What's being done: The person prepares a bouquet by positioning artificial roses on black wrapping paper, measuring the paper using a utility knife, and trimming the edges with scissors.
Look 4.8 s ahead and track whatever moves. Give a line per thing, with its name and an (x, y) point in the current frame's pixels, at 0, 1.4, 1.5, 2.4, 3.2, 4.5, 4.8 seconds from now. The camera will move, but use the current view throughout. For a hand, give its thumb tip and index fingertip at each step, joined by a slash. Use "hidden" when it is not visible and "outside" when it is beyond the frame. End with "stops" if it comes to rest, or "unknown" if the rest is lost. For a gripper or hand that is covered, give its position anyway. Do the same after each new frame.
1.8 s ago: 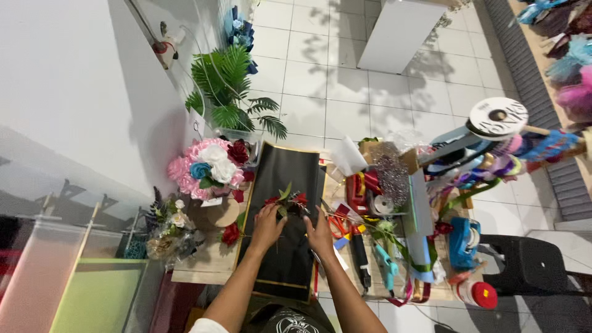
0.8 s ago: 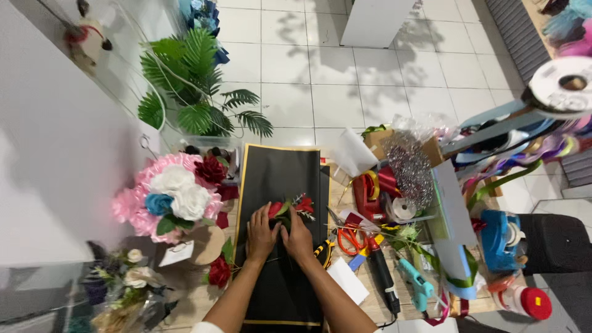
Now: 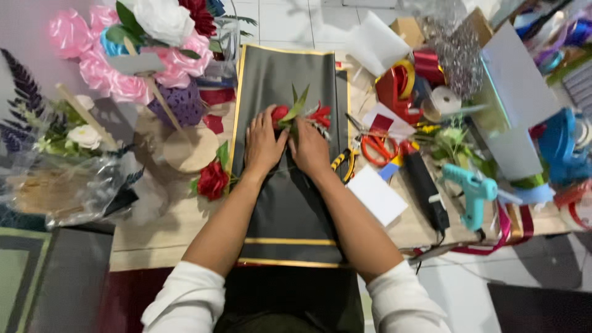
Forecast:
red lily sprig with green leaves: (310, 113) (310, 113) (310, 113) (310, 113) (299, 152) (308, 150) (332, 144)
left hand: (288, 131)/(275, 106) (280, 169)/(273, 143) (280, 170)/(274, 146) (284, 174)/(273, 146) (291, 177)/(290, 173) (292, 176)/(295, 174) (277, 169)/(279, 167)
right hand: (291, 139)/(296, 118) (286, 176)/(294, 157) (286, 178)/(290, 159) (290, 176)/(300, 153) (301, 164)/(304, 159) (296, 165)/(297, 165) (313, 162)/(315, 163)

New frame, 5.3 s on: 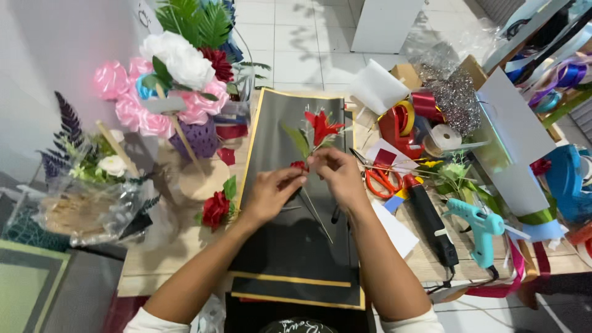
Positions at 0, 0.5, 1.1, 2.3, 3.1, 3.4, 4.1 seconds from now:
red lily sprig with green leaves: (316, 130) (299, 140) (267, 141) (235, 158) stops
red rose on a thin stem: (299, 167) (298, 170) (297, 174) (273, 161) stops
small red flower on a thin stem: (278, 187) (278, 187) (278, 187) (256, 183) (264, 181) stops
black wrapping sheet with gold border: (298, 185) (298, 185) (298, 185) (301, 189) (401, 120) (319, 147) (261, 182)
yellow and black pliers: (352, 192) (352, 192) (352, 192) (352, 192) (352, 192) (352, 192) (374, 183)
left hand: (305, 179)/(302, 172) (298, 173)/(296, 171) (263, 173)/(263, 174) (290, 200)/(291, 187) (296, 194)/(287, 151) (212, 177)/(217, 151) (154, 239)/(193, 201)
right hand: (311, 165)/(311, 158) (293, 168)/(294, 163) (313, 204)/(315, 203) (328, 157)/(335, 155) (435, 145)/(432, 148) (359, 187)/(352, 178) (379, 180)/(373, 170)

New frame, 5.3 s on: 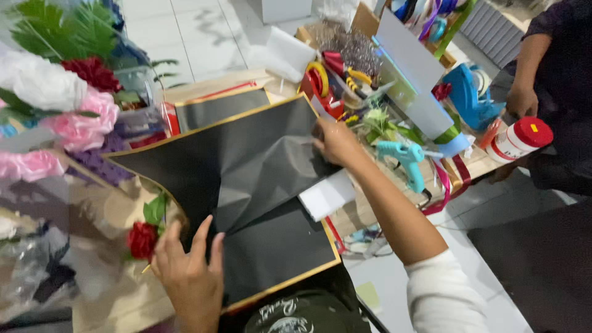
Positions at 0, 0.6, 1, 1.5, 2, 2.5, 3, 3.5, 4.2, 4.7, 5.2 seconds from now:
black wrapping sheet with gold border: (231, 171) (196, 194) (185, 220) (209, 233) (212, 234) (202, 242) (214, 210) (217, 237) (211, 249) (215, 253) (224, 250)
white foam block: (327, 195) (327, 195) (327, 195) (325, 196) (297, 93) (281, 102) stops
orange-handled scissors: (314, 142) (314, 142) (314, 142) (314, 142) (314, 142) (309, 149) (311, 117) (308, 123) (304, 145) stops
left hand: (221, 235)/(207, 218) (179, 227)/(177, 219) (252, 238)/(245, 215) (257, 233)/(248, 216) (255, 234)/(233, 213) (249, 233)/(241, 219) (242, 247)/(220, 198) (277, 248)/(255, 215) (301, 311)/(269, 250) (281, 297)/(280, 255) (169, 265)/(165, 242)
right hand: (314, 142)/(316, 134) (282, 196)/(280, 195) (264, 235)/(251, 222) (336, 216)/(326, 181) (298, 111)/(309, 77) (315, 146)/(315, 138) (304, 113)/(313, 115) (299, 110)/(312, 119) (307, 149)/(325, 155) (313, 217)/(321, 215) (324, 215)/(330, 214)

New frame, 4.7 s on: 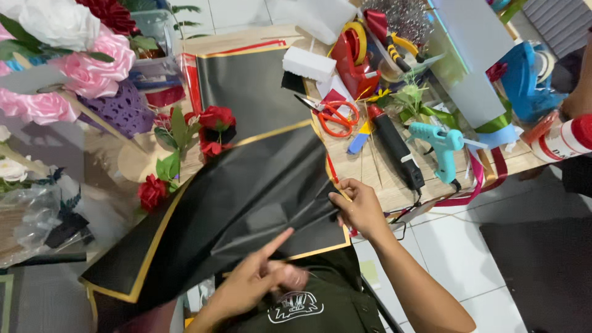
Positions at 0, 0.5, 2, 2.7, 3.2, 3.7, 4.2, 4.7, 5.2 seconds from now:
black wrapping sheet with gold border: (227, 217) (235, 216) (208, 219) (214, 211) (222, 210) (215, 205) (217, 204) (214, 202) (211, 206)
left hand: (289, 270)/(293, 228) (180, 224)/(178, 201) (295, 121)/(275, 116) (278, 110)/(279, 109) (267, 109)/(266, 109) (268, 92)/(269, 95) (266, 97)/(262, 104) (265, 94)/(256, 109) (266, 100)/(260, 113)
right hand: (330, 194)/(338, 193) (341, 193)/(348, 192) (331, 185)/(327, 183) (335, 167)/(339, 164) (339, 170)/(339, 172) (341, 169)/(340, 171) (338, 178)/(335, 167) (329, 178)/(327, 169) (327, 182)/(328, 181)

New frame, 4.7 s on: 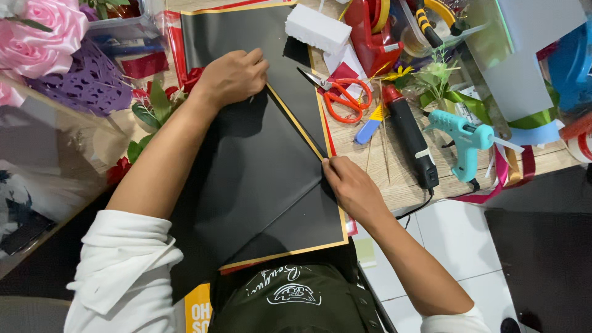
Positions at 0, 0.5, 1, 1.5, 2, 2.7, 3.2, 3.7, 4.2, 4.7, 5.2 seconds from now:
black wrapping sheet with gold border: (197, 194) (194, 198) (187, 203) (177, 198) stops
left hand: (258, 66)/(248, 84) (260, 74)/(253, 89) (268, 73)/(269, 58) (314, 152)/(295, 119) (306, 132)/(284, 99) (294, 116)/(270, 85) (307, 137)/(269, 84) (303, 130)/(269, 84) (317, 146)/(269, 88) (316, 142)/(290, 105) (305, 130)/(275, 93)
right hand: (328, 171)/(327, 162) (326, 176)/(328, 174) (325, 177)/(329, 179) (325, 179)/(324, 173) (325, 177)/(320, 166) (322, 178)/(319, 169) (326, 178)/(320, 166) (324, 182)/(320, 170) (320, 188)/(320, 165) stops

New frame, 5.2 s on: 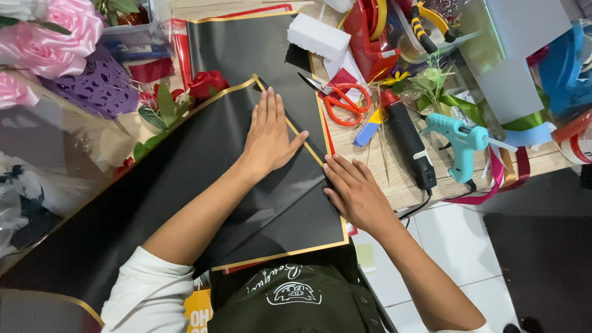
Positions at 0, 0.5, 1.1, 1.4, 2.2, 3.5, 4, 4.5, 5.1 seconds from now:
yellow and blue utility knife: (369, 129) (369, 129) (374, 128) (383, 165) (355, 206) (337, 184) (343, 189) (344, 183) (337, 180)
left hand: (307, 133)/(278, 98) (319, 149)/(272, 91) (316, 152)/(271, 92) (317, 151)/(271, 92) (317, 153)/(272, 93) (320, 159)/(285, 110) (323, 165)/(285, 109) (316, 150)/(285, 109) (316, 153)/(285, 109)
right hand: (324, 191)/(322, 167) (325, 186)/(327, 166) (369, 151)/(383, 132) (381, 170)/(377, 157) (359, 221)/(349, 198) (345, 210)/(333, 168) (348, 207)/(341, 175) (346, 204)/(334, 170) (342, 201)/(339, 178)

